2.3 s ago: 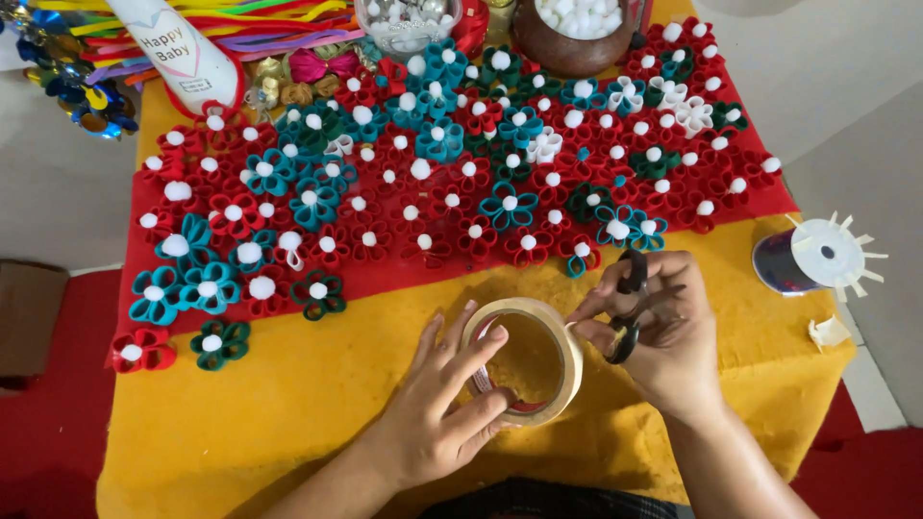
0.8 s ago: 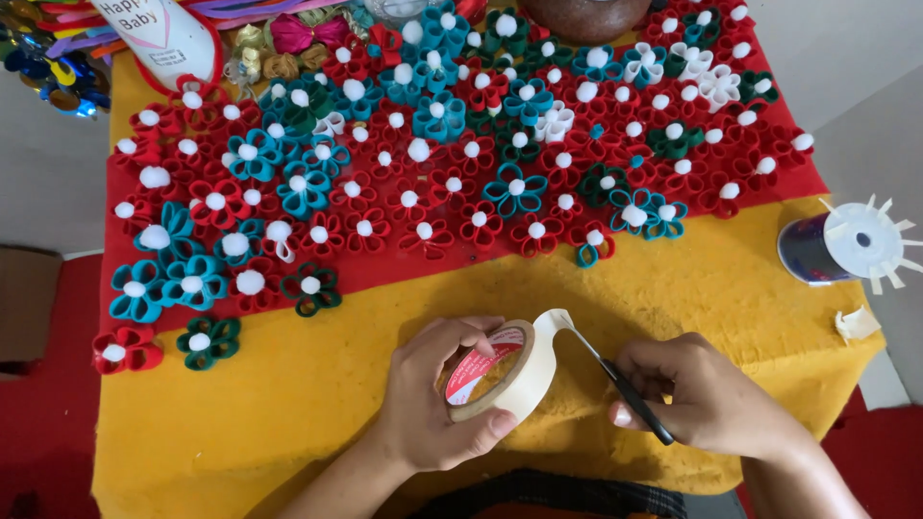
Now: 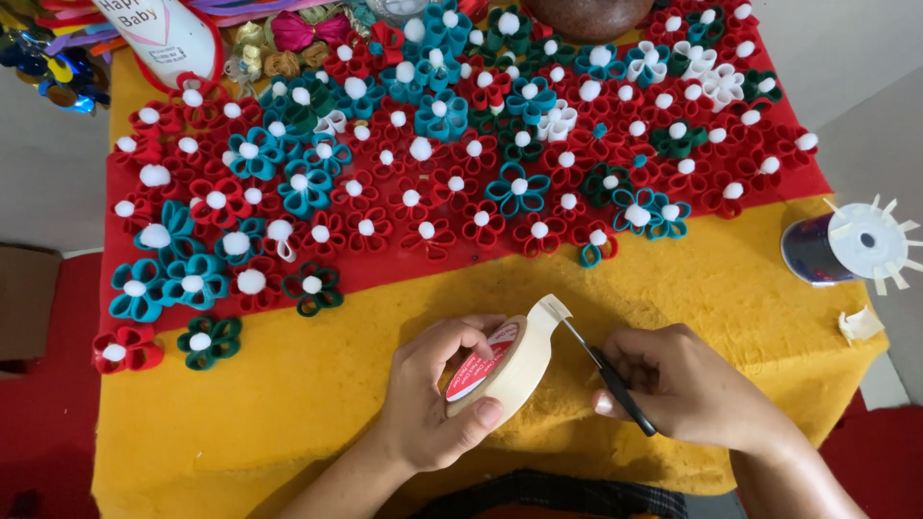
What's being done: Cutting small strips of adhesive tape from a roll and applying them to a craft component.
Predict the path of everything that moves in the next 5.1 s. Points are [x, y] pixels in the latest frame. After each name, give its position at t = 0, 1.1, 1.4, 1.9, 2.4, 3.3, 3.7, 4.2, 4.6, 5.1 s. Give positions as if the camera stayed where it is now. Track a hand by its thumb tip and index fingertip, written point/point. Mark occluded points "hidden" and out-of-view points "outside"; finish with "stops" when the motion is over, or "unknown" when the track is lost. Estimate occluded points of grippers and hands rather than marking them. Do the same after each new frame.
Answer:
black-handled scissors: [609, 375] [620, 369] [623, 370] [620, 372] [628, 371] stops
left hand: [497, 404]/[494, 358] [506, 416]/[492, 362] [505, 414]/[492, 361] [505, 419]/[494, 362] [505, 422]/[494, 362] [502, 429]/[498, 364] stops
right hand: [586, 401]/[624, 393] [599, 394]/[641, 392] [601, 398]/[645, 391] [597, 396]/[648, 388] [606, 396]/[656, 387] [609, 403]/[660, 390] [610, 403]/[662, 391] [611, 404]/[665, 390] [611, 406]/[670, 392] [613, 405]/[673, 390]

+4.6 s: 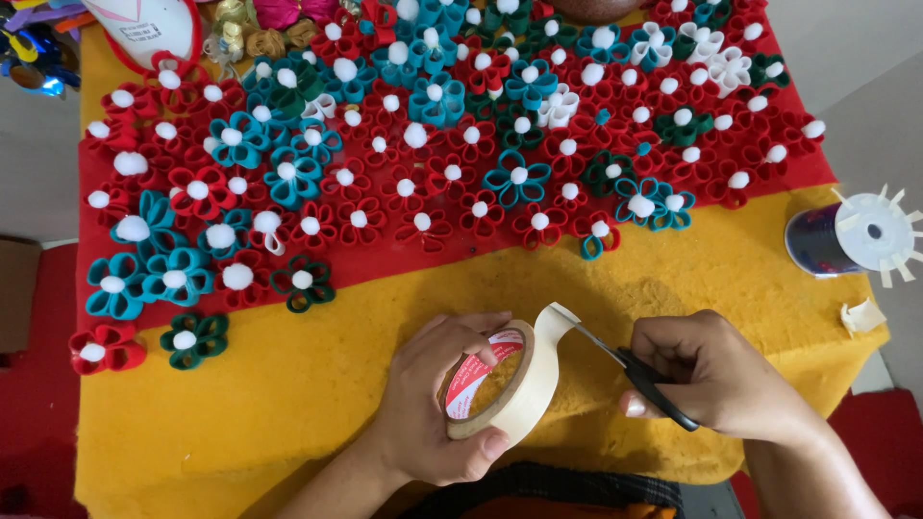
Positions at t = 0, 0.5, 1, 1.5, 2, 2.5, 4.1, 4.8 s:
roll of cream adhesive tape: [500, 379] [499, 378] [495, 379] [507, 389] [462, 383] [444, 393] stops
black-handled scissors: [635, 371] [635, 370] [633, 370] [630, 365] [620, 374] [598, 382] [612, 358] [612, 358]
small cream tape strip: hidden hidden hidden [593, 329] [586, 367] [583, 426] outside [915, 242]
left hand: [505, 437]/[496, 360] [506, 436]/[497, 360] [500, 429]/[500, 358] [514, 445]/[505, 371] [525, 408]/[496, 350] [563, 385]/[556, 389] [501, 388]/[490, 297] [505, 386]/[490, 312]
right hand: [612, 402]/[672, 388] [614, 402]/[675, 386] [618, 412]/[655, 387] [627, 423]/[623, 326] [615, 429]/[631, 328] [612, 416]/[607, 335] outside [887, 231]/[895, 249]

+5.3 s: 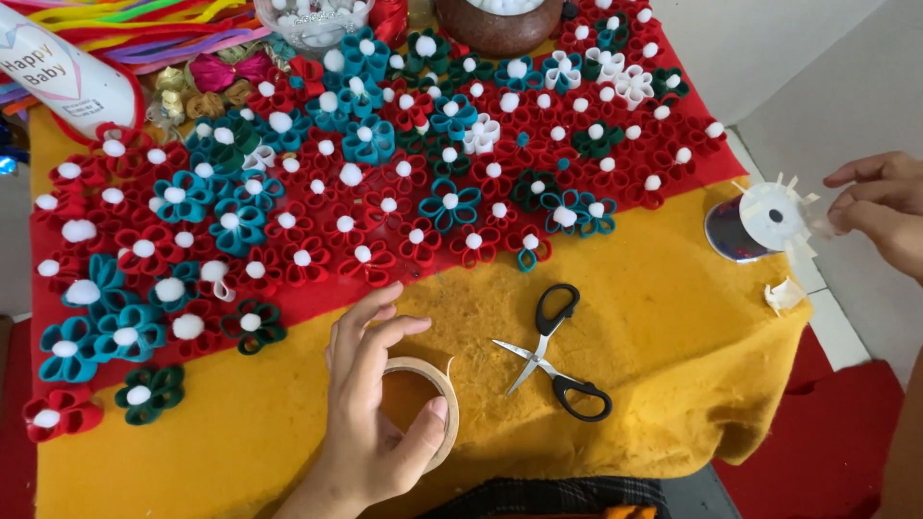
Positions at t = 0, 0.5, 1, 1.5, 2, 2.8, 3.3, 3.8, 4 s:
roll of cream adhesive tape: [410, 414] [410, 414] [410, 414] [410, 414] [416, 411] [447, 435] stops
black-handled scissors: [549, 358] [549, 358] [549, 358] [549, 358] [574, 358] [575, 420] [561, 411] [552, 408] [553, 409]
left hand: [441, 399]/[428, 329] [439, 402]/[427, 336] [437, 405]/[429, 351] [361, 417]/[378, 421] [446, 461]/[411, 345] [468, 514]/[454, 399] outside/[458, 389] outside/[459, 382] outside/[460, 380]
right hand: [834, 205]/[825, 223] [806, 215]/[824, 233] [815, 217]/[861, 238] [775, 259]/[765, 238] [601, 384]/[593, 326] [598, 470]/[580, 429] [577, 468]/[575, 422] [572, 465]/[564, 415] [570, 464]/[569, 416]

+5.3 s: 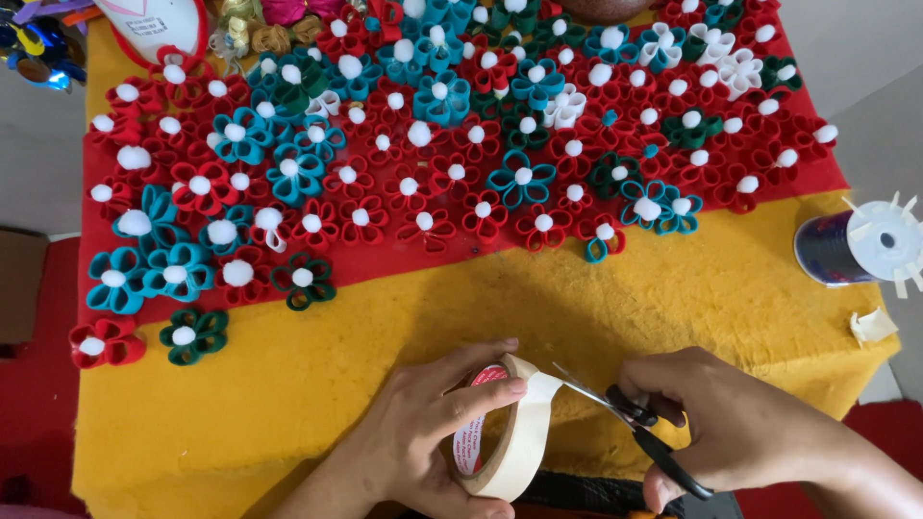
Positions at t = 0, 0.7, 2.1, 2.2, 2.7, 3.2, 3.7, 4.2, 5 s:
black-handled scissors: [635, 424] [622, 419] [624, 418] [625, 418] [626, 416] [628, 405] [634, 329] [591, 336] [591, 336]
thin cream tape strip: hidden hidden hidden hidden hidden [554, 390] hidden hidden [910, 203]
left hand: [513, 517]/[521, 384] [512, 516]/[524, 385] outside/[528, 388] outside/[528, 389] outside/[499, 371] [503, 518]/[503, 385] outside/[500, 385] outside/[507, 387] [521, 496]/[505, 395]
right hand: [629, 512]/[656, 426] [620, 508]/[657, 426] [630, 498]/[677, 415] [624, 501]/[675, 416] [625, 481]/[673, 413] [618, 479]/[623, 416] [643, 369]/[646, 281] [594, 412]/[566, 386] outside

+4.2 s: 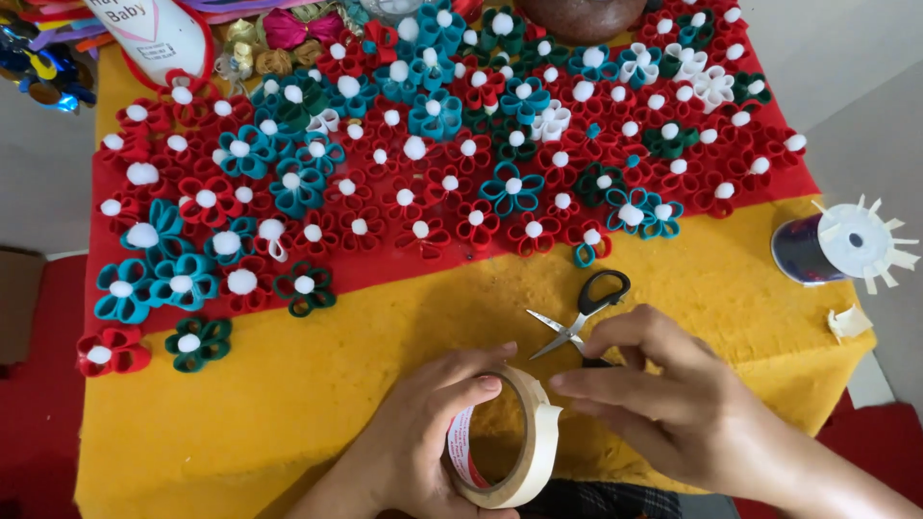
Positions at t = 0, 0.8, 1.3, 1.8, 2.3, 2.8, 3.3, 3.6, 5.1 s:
roll of cream adhesive tape: [502, 435] [501, 437] [497, 434] [493, 436] [493, 436] [492, 436] [495, 433] [495, 432] [476, 421]
thin cream tape strip: hidden [869, 206] [850, 206] [834, 207] [835, 192] [848, 201] [841, 206] [839, 206] [824, 198]
left hand: outside/[499, 384] [516, 491]/[498, 392] [517, 497]/[495, 377] [513, 518]/[498, 375] [512, 518]/[493, 373] [510, 517]/[492, 372] [513, 512]/[496, 371] [513, 510]/[494, 371] [487, 498]/[461, 356]
right hand: [583, 407]/[555, 382] [912, 210]/[895, 226] [858, 200]/[856, 198] [836, 212]/[834, 199] [840, 205]/[841, 184] [861, 198]/[859, 195] [847, 202]/[851, 193] [843, 199]/[849, 196] [798, 314]/[750, 313]

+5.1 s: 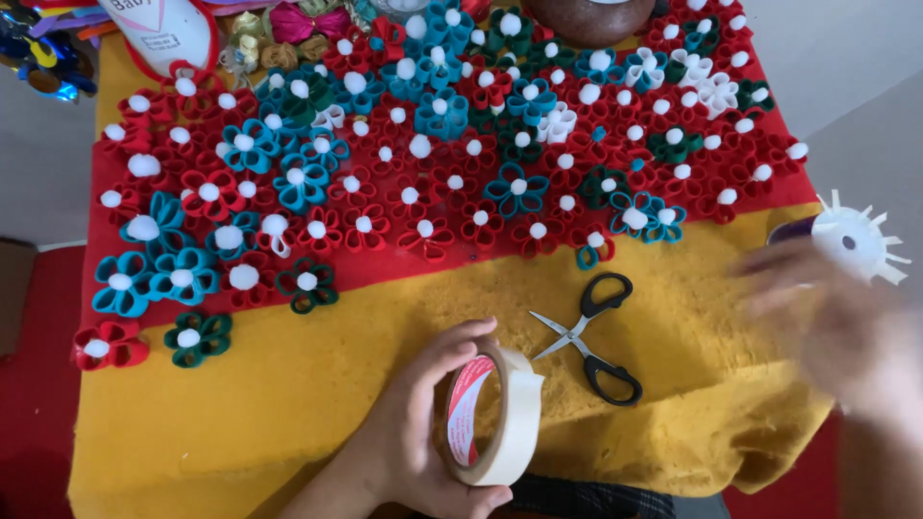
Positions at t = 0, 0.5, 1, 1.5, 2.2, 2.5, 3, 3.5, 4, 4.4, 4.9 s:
roll of cream adhesive tape: [492, 415] [503, 406] [515, 409] [530, 394] [475, 384] [470, 387] [474, 407] [489, 399] stops
black-handled scissors: [587, 337] [650, 345] [696, 352] [657, 359] [659, 361] [618, 421] [591, 440] [590, 428] stops
left hand: [501, 493]/[477, 349] [522, 488]/[479, 345] [533, 495]/[503, 358] [537, 489]/[497, 417] [477, 444]/[436, 380] [483, 460]/[430, 378] [448, 480]/[434, 396] [478, 474]/[443, 394] [483, 455]/[442, 399] [481, 452]/[441, 400] [482, 445]/[442, 400]
right hand: [811, 315]/[760, 314] [675, 378]/[684, 337] [667, 372]/[700, 349] [593, 369]/[671, 329] [632, 392]/[639, 347] [607, 451]/[629, 444] [604, 467]/[585, 471] [594, 440]/[578, 462] [588, 442]/[577, 462] [587, 441]/[576, 459] [577, 445]/[584, 461]

